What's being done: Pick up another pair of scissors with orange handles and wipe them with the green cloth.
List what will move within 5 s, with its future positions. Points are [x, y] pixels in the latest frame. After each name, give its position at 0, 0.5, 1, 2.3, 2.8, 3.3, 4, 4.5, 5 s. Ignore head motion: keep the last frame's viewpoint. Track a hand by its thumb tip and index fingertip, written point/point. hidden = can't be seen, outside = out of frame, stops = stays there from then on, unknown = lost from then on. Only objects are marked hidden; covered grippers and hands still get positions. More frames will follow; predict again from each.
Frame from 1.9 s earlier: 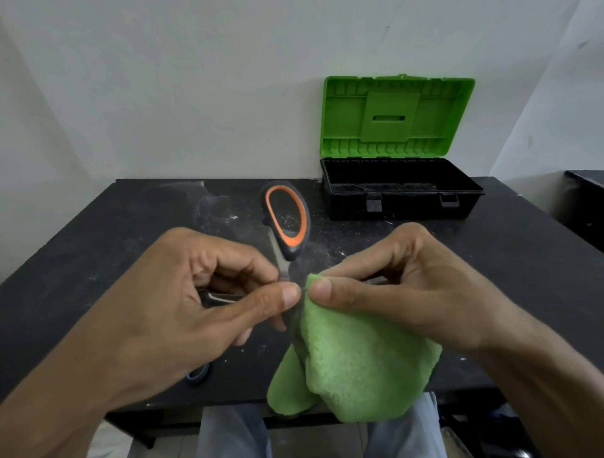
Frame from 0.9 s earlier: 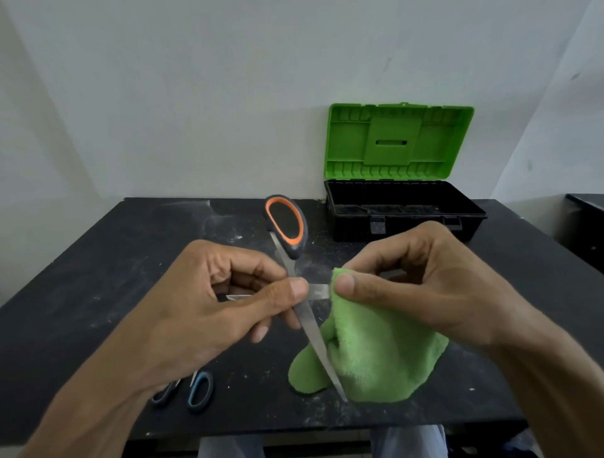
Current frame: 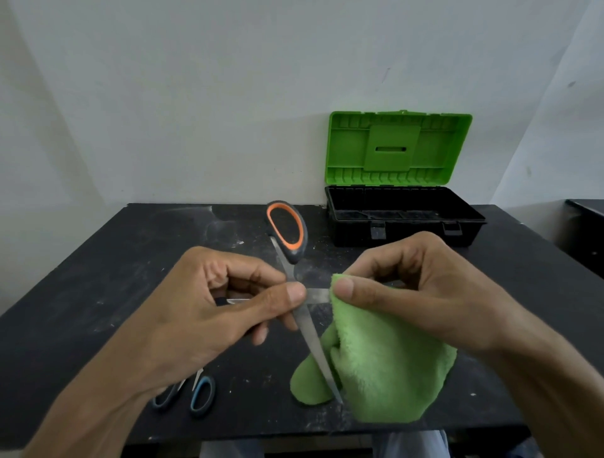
orange-handled scissors: [295, 291] [299, 277] [286, 265] [264, 240] [269, 239] [297, 255] [350, 248] [370, 237] [361, 208]
green cloth: [382, 359] [398, 346] [375, 310] [395, 361] [418, 334] [407, 335] [411, 327] stops
left hand: [305, 292]/[308, 317] [304, 293]/[311, 284] [289, 262]/[295, 269] [264, 235]/[270, 242] [269, 234]/[275, 245] [303, 257]/[305, 258] [319, 248]/[320, 252] [359, 246]/[355, 243] [359, 214]/[357, 213]
right hand: [341, 279]/[338, 297] [358, 278]/[354, 283] [387, 248]/[370, 252] [351, 301]/[340, 293] [384, 272]/[374, 269] [379, 280]/[378, 273] [365, 274]/[360, 277] [381, 252]/[375, 256] [356, 214]/[371, 222]

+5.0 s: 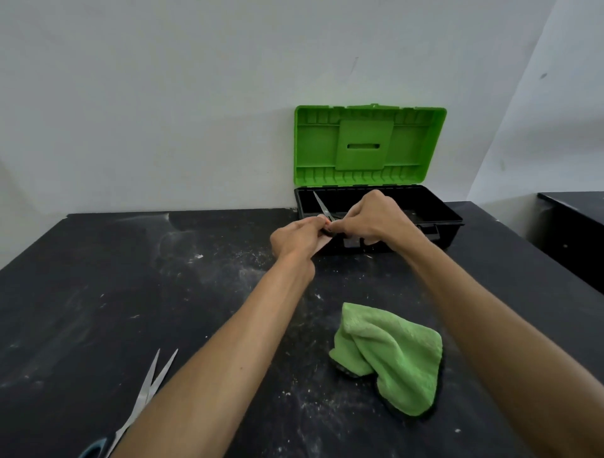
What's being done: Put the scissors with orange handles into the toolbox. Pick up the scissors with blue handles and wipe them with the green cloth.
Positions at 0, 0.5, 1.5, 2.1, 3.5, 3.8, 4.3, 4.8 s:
green cloth: [390, 354] [390, 354] [390, 354] [390, 354] [390, 354] [370, 336] [372, 326] [344, 343]
blue-handled scissors: [135, 417] [135, 417] [135, 417] [135, 417] [240, 344] [248, 337] [247, 322] [249, 323]
left hand: [327, 223]/[325, 223] [310, 217]/[308, 219] [305, 223]/[298, 223] [178, 330]/[177, 306] [231, 360]/[233, 354] [254, 354]/[249, 346] [250, 336]/[252, 329] [244, 339]/[246, 334]
right hand: [323, 223]/[342, 231] [325, 218]/[342, 215] [324, 213]/[326, 214] [214, 316]/[210, 313] [316, 339]/[329, 334] [361, 344]/[373, 329] [395, 272]/[387, 297] [349, 284]/[345, 302]

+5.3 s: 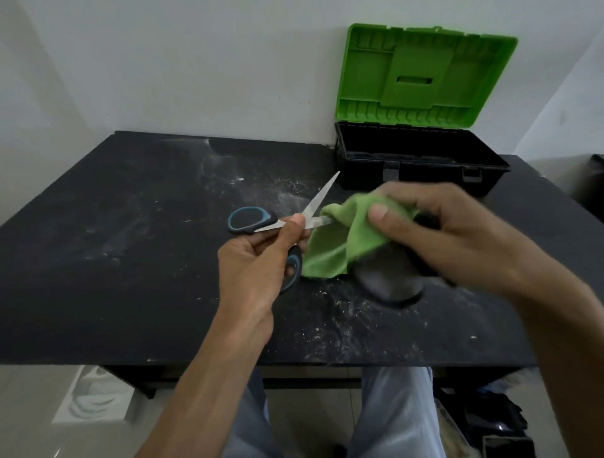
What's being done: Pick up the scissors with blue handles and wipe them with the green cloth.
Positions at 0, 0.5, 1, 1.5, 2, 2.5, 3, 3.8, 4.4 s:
green cloth: [363, 241] [359, 281] [359, 286] [366, 287] [380, 299] [366, 296] [392, 300] [389, 302] [385, 333]
blue-handled scissors: [300, 224] [309, 225] [319, 231] [331, 221] [340, 242] [329, 232] [314, 223] [306, 215] [327, 231]
left hand: [300, 218]/[304, 223] [307, 217]/[316, 226] [320, 232]/[322, 234] [332, 228]/[338, 221] [342, 240]/[346, 240] [326, 229]/[332, 237] [311, 219]/[320, 219] [306, 216]/[316, 222] [329, 232]/[339, 239]
right hand: [372, 212]/[360, 233] [370, 224]/[357, 220] [369, 226]/[362, 228] [354, 242]/[341, 239] [367, 251]/[356, 253] [367, 249]/[355, 249] [387, 227]/[372, 238] [387, 233]/[369, 239] [373, 241]/[359, 256]

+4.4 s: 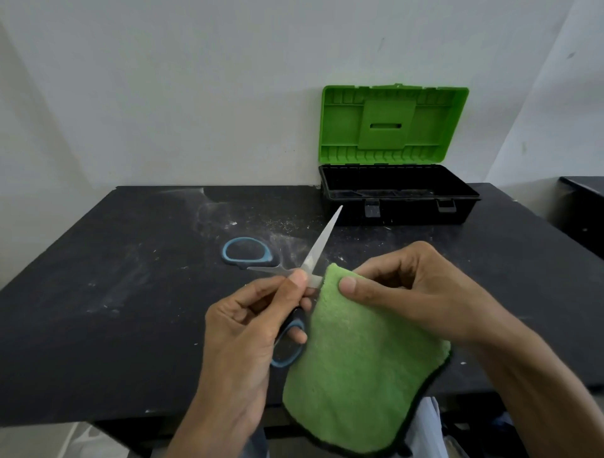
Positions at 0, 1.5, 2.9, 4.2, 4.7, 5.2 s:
green cloth: [361, 364] [336, 318] [333, 296] [333, 350] [338, 338] [350, 344]
blue-handled scissors: [302, 277] [291, 255] [281, 247] [295, 263] [292, 262] [291, 266]
left hand: [307, 275]/[316, 281] [296, 253]/[304, 262] [290, 245]/[299, 253] [300, 262]/[307, 275] [294, 260]/[302, 273] [293, 262]/[302, 269]
right hand: [346, 280]/[337, 294] [330, 259]/[317, 273] [326, 259]/[324, 240] [321, 273]/[327, 310] [325, 273]/[318, 294] [331, 279]/[321, 291]

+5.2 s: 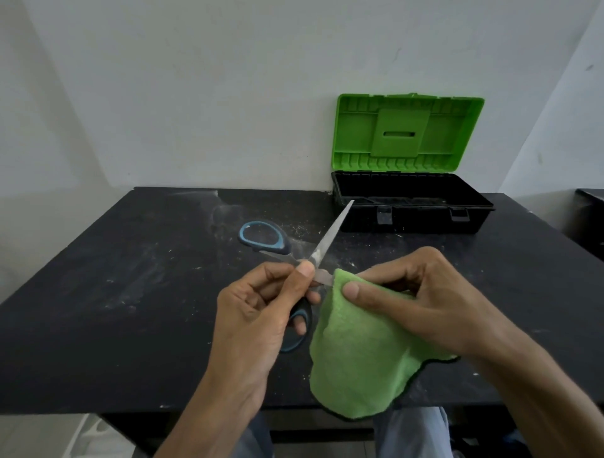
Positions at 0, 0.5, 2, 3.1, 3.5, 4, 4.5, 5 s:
green cloth: [366, 348] [391, 350] [366, 301] [368, 244] [363, 277] [332, 292] [359, 309] [347, 326]
blue-handled scissors: [310, 269] [305, 268] [274, 249] [272, 238] [296, 249] [304, 253] [301, 260] [315, 277]
left hand: [312, 265]/[320, 273] [307, 263]/[315, 271] [277, 248]/[286, 260] [278, 239]/[281, 239] [306, 248]/[313, 247] [314, 253]/[324, 249] [311, 255]/[318, 258] [322, 276]/[329, 273]
right hand: [349, 283]/[337, 295] [378, 285]/[367, 300] [385, 254]/[362, 257] [387, 198]/[371, 195] [355, 231]/[338, 232] [330, 256]/[312, 253] [351, 260]/[339, 269] [332, 277]/[324, 289]

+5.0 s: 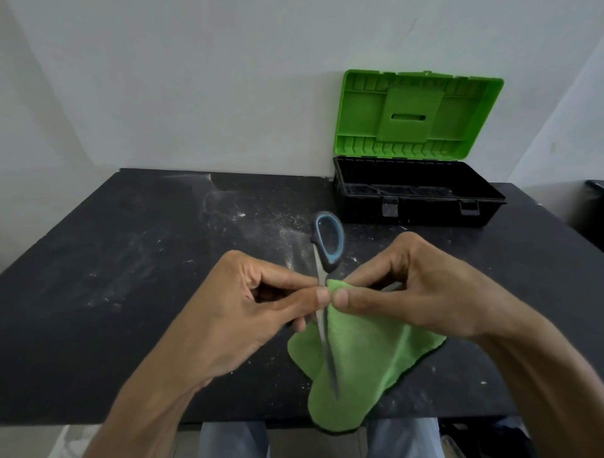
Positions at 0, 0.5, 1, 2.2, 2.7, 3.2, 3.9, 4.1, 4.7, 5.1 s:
green cloth: [357, 349] [343, 341] [344, 354] [370, 352] [381, 358] [393, 346] [400, 349] [416, 391] [409, 382] [401, 377]
blue-handled scissors: [322, 295] [315, 283] [312, 295] [312, 294] [291, 303] [292, 288] [316, 302] [315, 314] [307, 308] [314, 297]
left hand: [331, 295]/[339, 290] [325, 282]/[332, 285] [323, 294]/[328, 295] [324, 291]/[329, 294] [298, 304]/[302, 310] [304, 292]/[305, 287] [327, 306]/[329, 311] [324, 317]/[324, 325] [318, 309]/[317, 316] [319, 306]/[327, 290]
right hand: [340, 291]/[331, 303] [336, 280]/[326, 290] [333, 293]/[330, 311] [362, 294]/[360, 314] [367, 299]/[371, 323] [403, 295]/[388, 299] [402, 295]/[385, 310] [413, 325]/[388, 323] [411, 311]/[389, 319] [386, 296]/[376, 321]

